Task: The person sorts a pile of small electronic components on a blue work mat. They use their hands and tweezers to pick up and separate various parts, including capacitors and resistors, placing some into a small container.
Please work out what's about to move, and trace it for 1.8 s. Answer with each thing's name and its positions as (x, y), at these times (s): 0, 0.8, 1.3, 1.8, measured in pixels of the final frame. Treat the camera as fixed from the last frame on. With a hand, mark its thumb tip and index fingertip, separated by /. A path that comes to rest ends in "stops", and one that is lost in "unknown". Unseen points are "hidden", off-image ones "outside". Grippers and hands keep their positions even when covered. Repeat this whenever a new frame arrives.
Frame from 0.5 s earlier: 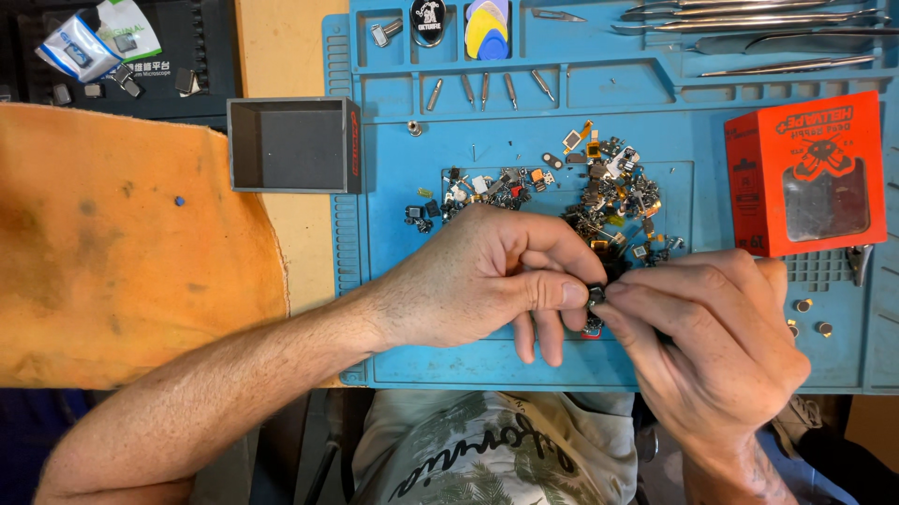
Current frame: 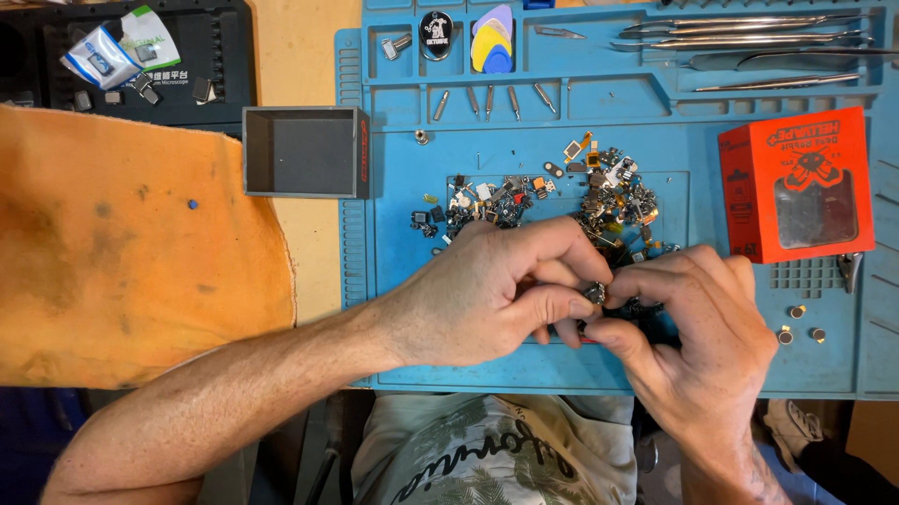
left hand: (588, 312)/(605, 295) (586, 292)/(614, 282) (588, 305)/(616, 294) (588, 294)/(617, 285)
right hand: (595, 329)/(614, 307) (608, 297)/(629, 280) (605, 288)/(611, 311) (589, 296)/(616, 294)

